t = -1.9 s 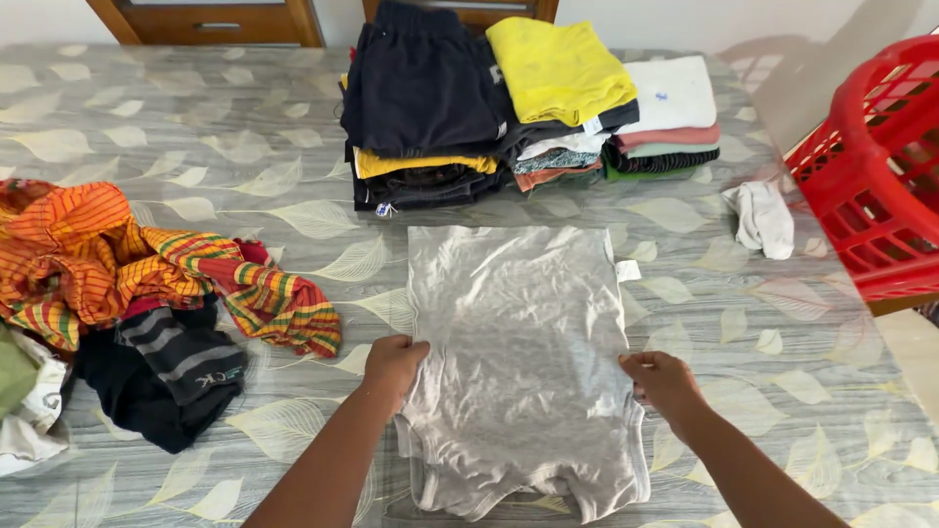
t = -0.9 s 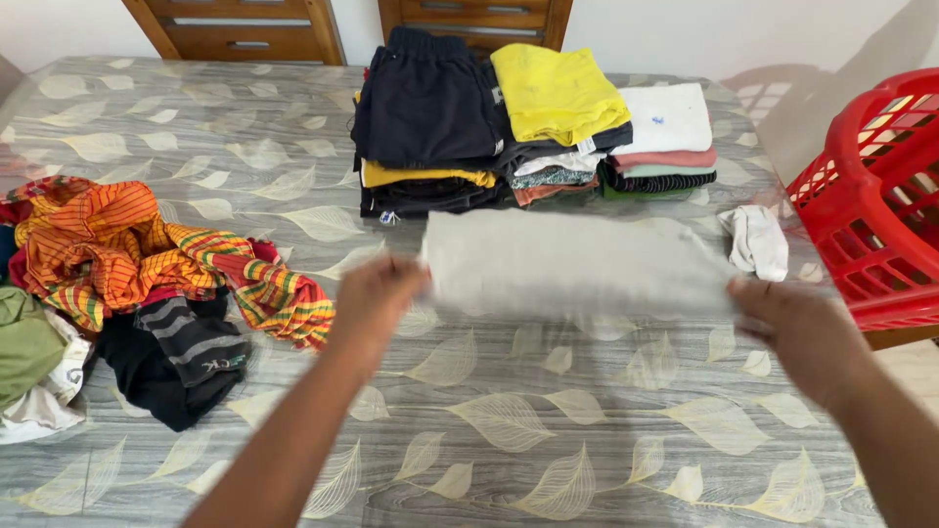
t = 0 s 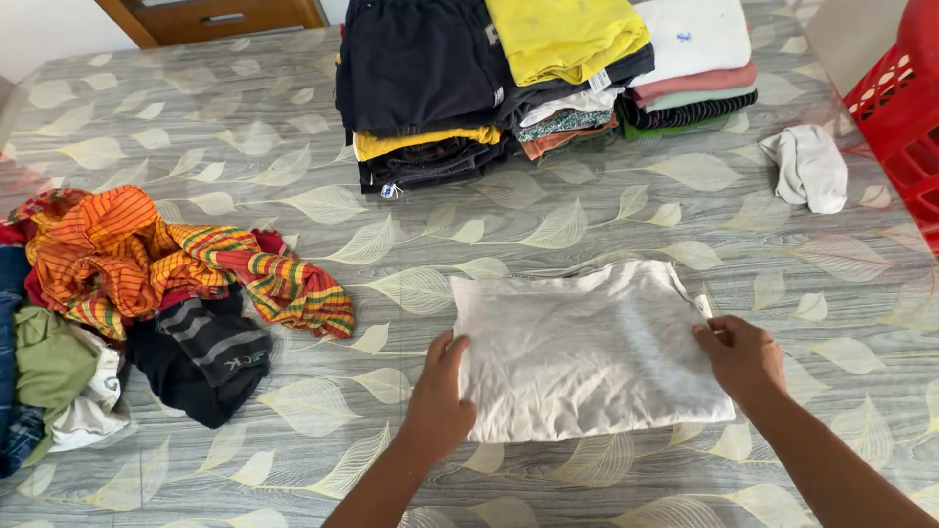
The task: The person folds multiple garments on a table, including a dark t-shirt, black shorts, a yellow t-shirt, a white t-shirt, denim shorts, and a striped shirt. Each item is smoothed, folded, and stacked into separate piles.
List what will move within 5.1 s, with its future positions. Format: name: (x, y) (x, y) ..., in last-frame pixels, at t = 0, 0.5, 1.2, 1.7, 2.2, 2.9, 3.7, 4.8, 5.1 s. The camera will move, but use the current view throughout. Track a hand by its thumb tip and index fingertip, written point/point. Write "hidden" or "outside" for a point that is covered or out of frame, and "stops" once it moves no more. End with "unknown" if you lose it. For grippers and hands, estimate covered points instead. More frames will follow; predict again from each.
light grey t-shirt: (587, 352) (578, 358) (539, 353) (513, 362) (511, 370) (513, 363) (494, 350) (557, 394) (652, 186)
left hand: (460, 405)/(466, 343) (469, 397)/(457, 335) (459, 327)/(500, 338) (482, 395)/(467, 341) (463, 390)/(473, 344) (458, 386)/(475, 325) (492, 304)/(489, 290) (499, 398)/(513, 338) (556, 219)/(568, 144)
right hand: (694, 333)/(705, 334) (667, 360)/(699, 364) (500, 393)/(523, 323) (563, 359)/(543, 336) (569, 310)/(534, 260) (557, 292)/(564, 263) (485, 373)/(513, 316) (604, 389)/(586, 362) (699, 206)/(667, 162)

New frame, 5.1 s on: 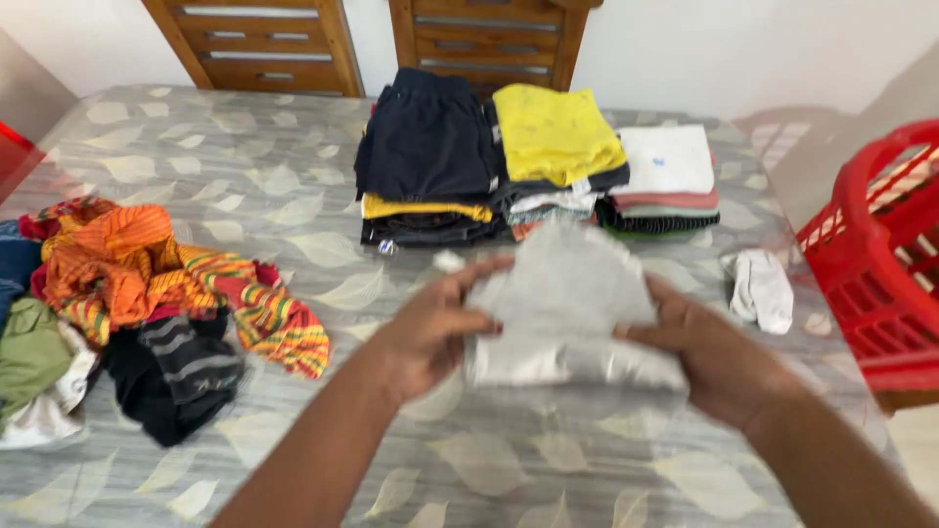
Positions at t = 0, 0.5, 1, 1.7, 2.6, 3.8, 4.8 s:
light grey t-shirt: (565, 315) (576, 43) (550, 137) (541, 153) stops
blue denim shorts: (15, 267) (15, 267) (15, 267) (15, 267) (15, 267) outside outside
left hand: (492, 332)/(513, 265) (512, 61)/(527, 7) (503, 157)/(499, 126) (543, 155)/(529, 116) (464, 211)/(440, 156) outside outside
right hand: (616, 332)/(600, 287) (619, 48)/(608, 16) (595, 141)/(600, 126) (537, 136)/(545, 118) (488, 202)/(486, 152) (8, 445)/(8, 403) (12, 371)/(31, 332)

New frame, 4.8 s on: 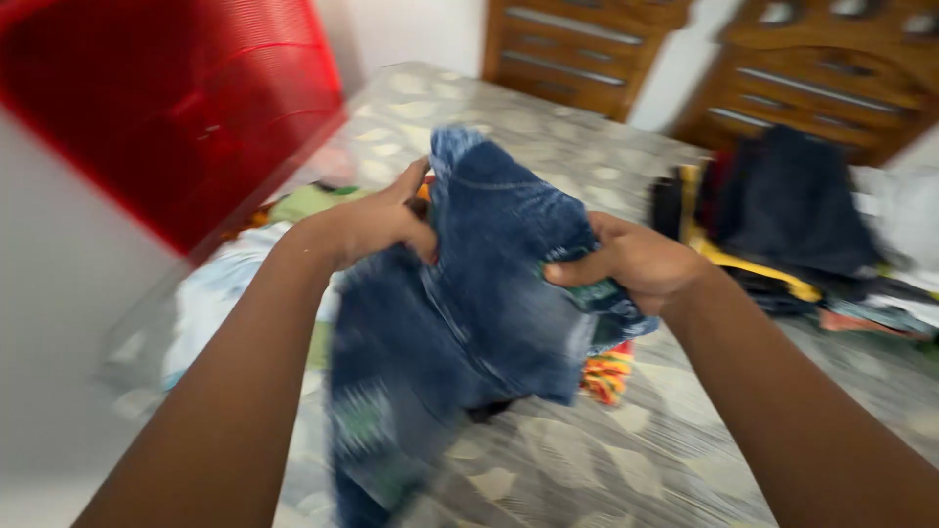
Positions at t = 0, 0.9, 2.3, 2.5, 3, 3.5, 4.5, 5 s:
blue denim shorts: (469, 301) outside outside outside outside outside outside outside
left hand: (437, 258)/(440, 166) (693, 457)/(666, 426) (805, 400)/(776, 404) (875, 383)/(838, 375) outside (814, 473)/(845, 455) (720, 516)/(699, 501) outside/(715, 526)
right hand: (551, 276)/(528, 240) outside outside/(920, 461) outside outside outside outside outside

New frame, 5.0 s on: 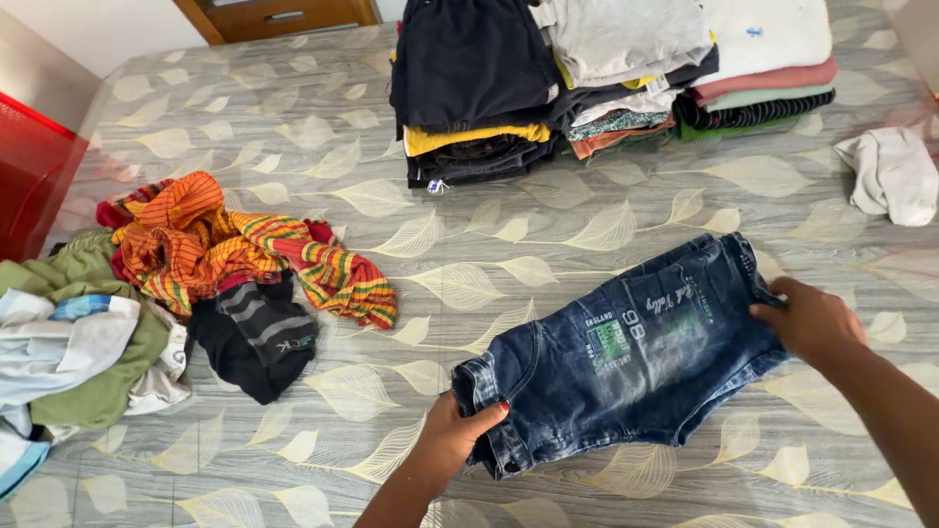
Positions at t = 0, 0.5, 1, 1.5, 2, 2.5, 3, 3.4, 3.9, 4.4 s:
blue denim shorts: (616, 359) (641, 356) (653, 357) (710, 321) (701, 310) (698, 329) (703, 309) (703, 309) (689, 350) (624, 247)
left hand: (504, 405)/(501, 398) (487, 404)/(481, 412) (523, 400)/(514, 384) (674, 289)/(637, 289) (633, 265)/(626, 296) (628, 331)/(603, 330) (672, 343)/(697, 289) (672, 351)/(686, 289) (642, 338)/(603, 299) (573, 255)/(553, 211)
right hand: (752, 308)/(777, 281) (590, 368)/(592, 316) (586, 379)/(580, 335) (655, 416)/(669, 379) (729, 351)/(721, 333) (750, 330)/(735, 333) (706, 322)/(763, 283) (685, 325)/(742, 288) (716, 363)/(743, 368) (664, 235)/(656, 227)

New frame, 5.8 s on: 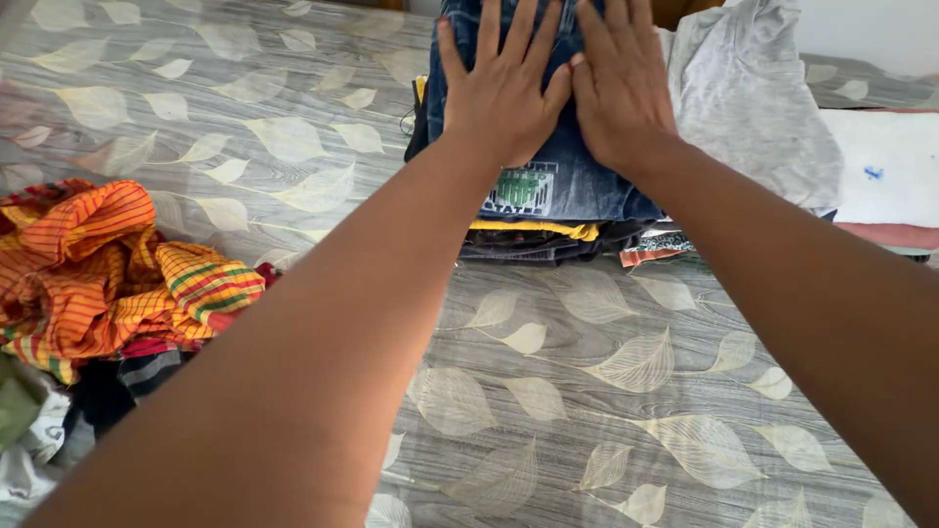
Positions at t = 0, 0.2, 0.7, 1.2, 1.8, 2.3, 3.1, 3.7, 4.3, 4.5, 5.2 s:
white and light blue striped shirt: outside outside outside outside outside outside outside (163, 385) (533, 470) (607, 468) (570, 494)
left hand: (566, 65)/outside (554, 81)/(548, 19) (548, 79)/(547, 22) (507, 153)/(497, 55) (159, 494)/(48, 436) outside outside outside outside (526, 526)/(569, 494) (429, 503)/(430, 489)
right hand: (582, 59)/outside (569, 70)/(577, 17) (564, 72)/(573, 25) (537, 149)/(540, 76) (291, 487)/(241, 416) outside outside outside/(64, 451) (700, 497)/(682, 439) (847, 491)/(809, 450) outside

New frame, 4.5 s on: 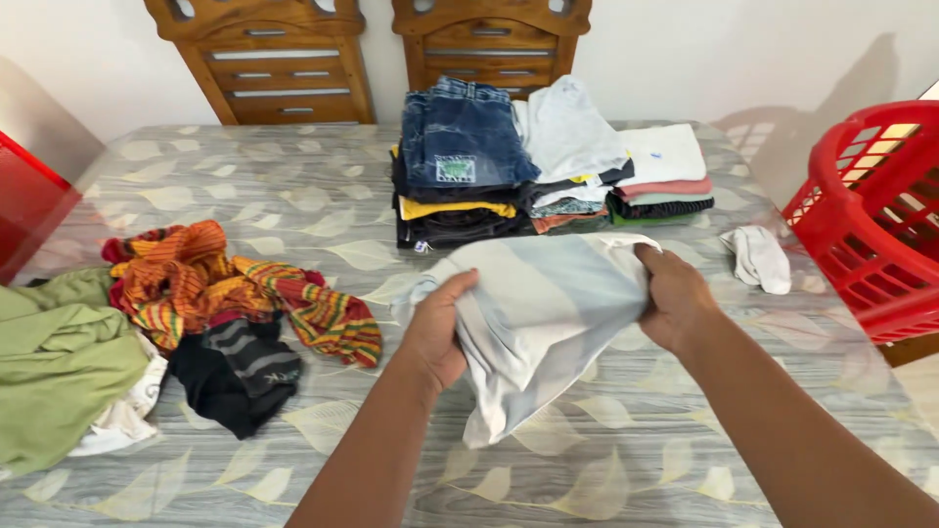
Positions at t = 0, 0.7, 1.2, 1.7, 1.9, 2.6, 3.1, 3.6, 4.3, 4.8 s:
white and light blue striped shirt: (540, 320) (543, 417) (549, 426) (561, 412) (550, 370) (526, 365) (542, 314) (534, 398) (582, 306) (600, 284)
left hand: (471, 271)/(496, 270) (425, 400)/(425, 398) (461, 445)/(462, 450) (443, 390)/(450, 391) (408, 330)/(413, 327) (405, 318)/(407, 322) (406, 308)/(404, 319) (404, 414)/(416, 420) (382, 240)/(385, 248) (385, 184)/(393, 185)
right hand: (638, 243)/(627, 243) (660, 416)/(693, 418) (650, 424)/(666, 438) (684, 403)/(687, 407) (718, 366)/(717, 373) (634, 352)/(636, 368) (727, 355)/(737, 374) (654, 390)/(655, 395) (764, 261)/(765, 275) (787, 238)/(769, 241)

